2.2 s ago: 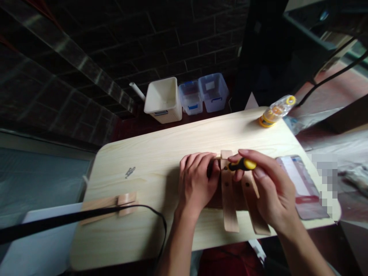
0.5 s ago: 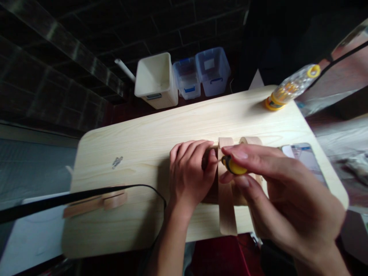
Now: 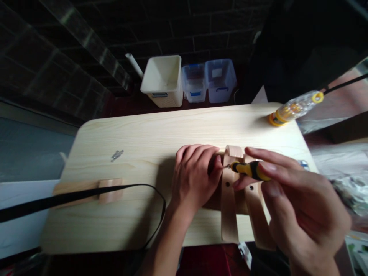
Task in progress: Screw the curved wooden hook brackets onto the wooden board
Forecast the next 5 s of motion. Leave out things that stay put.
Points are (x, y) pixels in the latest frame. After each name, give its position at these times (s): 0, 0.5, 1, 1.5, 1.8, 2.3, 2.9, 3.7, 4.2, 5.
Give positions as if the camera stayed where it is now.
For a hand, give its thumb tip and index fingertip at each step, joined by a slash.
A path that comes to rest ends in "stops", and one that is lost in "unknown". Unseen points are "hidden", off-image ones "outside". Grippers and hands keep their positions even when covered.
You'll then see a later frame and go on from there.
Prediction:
yellow and black screwdriver: (248, 169) (242, 170) (242, 167) (229, 169) (229, 170) (240, 173) (243, 171) (239, 173) (238, 173) (246, 168)
small metal screw: (229, 166) (220, 169) (221, 168) (221, 170) (221, 171) (220, 173) stops
right hand: (258, 185)/(263, 169) (251, 182)/(258, 169) (247, 180)/(253, 168) (235, 186)/(221, 171) (241, 186)/(216, 165) (255, 190)/(243, 172) (258, 187)/(251, 167) (255, 187)/(247, 171) (257, 191)/(242, 173) (263, 180)/(264, 162)

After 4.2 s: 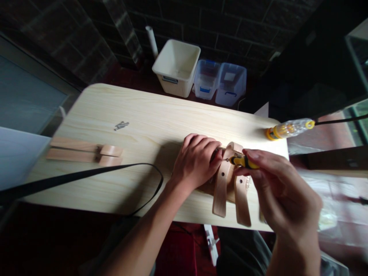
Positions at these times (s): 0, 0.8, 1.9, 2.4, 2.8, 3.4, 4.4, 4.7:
right hand: (252, 178)/(249, 159) (259, 171)/(266, 155) (260, 175)/(263, 166) (259, 175)/(265, 163) (255, 175)/(269, 161) (252, 176)/(261, 162) (247, 180)/(253, 162) (247, 175)/(255, 161)

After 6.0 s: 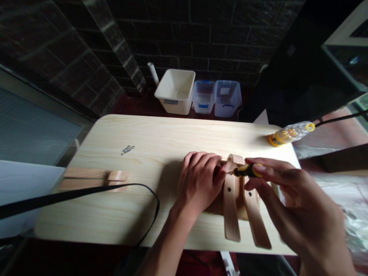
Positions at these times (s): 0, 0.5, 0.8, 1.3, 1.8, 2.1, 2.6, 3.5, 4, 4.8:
right hand: (256, 186)/(253, 175) (252, 189)/(246, 176) (253, 192)/(251, 177) (259, 190)/(259, 175) (259, 187)/(259, 170) (258, 191)/(260, 172) (254, 187)/(255, 176) (250, 188)/(250, 175) (254, 188)/(256, 179) (259, 188)/(264, 180)

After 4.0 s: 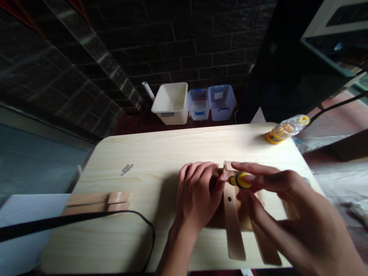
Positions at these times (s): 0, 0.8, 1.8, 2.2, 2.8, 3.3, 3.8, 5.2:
right hand: (247, 198)/(245, 189) (254, 196)/(254, 189) (250, 195)/(244, 190) (246, 197)/(246, 192) (244, 202)/(241, 196) (249, 200)/(248, 192) (249, 194)/(250, 186) (249, 195)/(250, 184)

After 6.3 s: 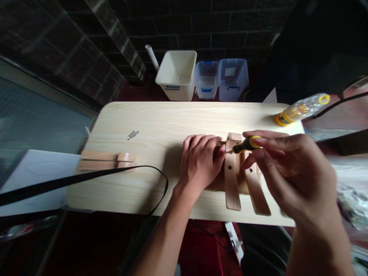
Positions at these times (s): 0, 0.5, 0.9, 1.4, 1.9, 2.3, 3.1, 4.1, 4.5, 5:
yellow and black screwdriver: (246, 144) (245, 145) (242, 146) hidden hidden (243, 147) hidden hidden (299, 244) (280, 258)
small metal screw: (231, 152) (231, 152) (230, 152) (231, 152) (231, 152) (230, 152) (233, 157) (205, 198) stops
left hand: (224, 147)/(223, 142) (222, 151)/(225, 140) (228, 162)/(230, 150) (228, 161)/(231, 149) (227, 160)/(231, 149) (227, 160)/(231, 149) (227, 157)/(230, 149) (211, 173)/(217, 164) (199, 186)/(203, 166) (190, 205)/(183, 179)
right hand: (255, 159)/(259, 146) (258, 161)/(263, 151) (253, 160)/(258, 149) (254, 156)/(256, 146) (252, 155)/(254, 148) (254, 156)/(258, 149) (255, 158)/(254, 147) (319, 237)/(321, 207) (249, 204)/(255, 188) (243, 199)/(249, 186)

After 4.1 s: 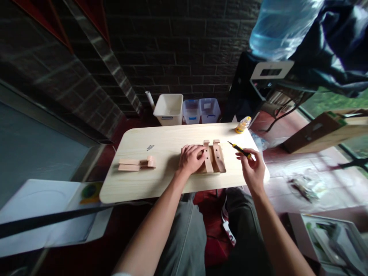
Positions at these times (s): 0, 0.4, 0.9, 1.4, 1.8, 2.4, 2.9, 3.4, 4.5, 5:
yellow and black screwdriver: (240, 150) (232, 157) (227, 162) stops
left hand: (204, 153)/(207, 150) (200, 160)/(200, 152) (196, 174)/(190, 160) (196, 178)/(190, 164) (196, 178)/(190, 164) (197, 150)/(193, 144) (205, 145)/(202, 141) (203, 144)/(200, 140) (146, 157)/(143, 155) (152, 153)/(149, 153)
right hand: (240, 155)/(241, 149) (226, 169)/(227, 161) (224, 171)/(226, 164) (216, 179)/(219, 167) unknown

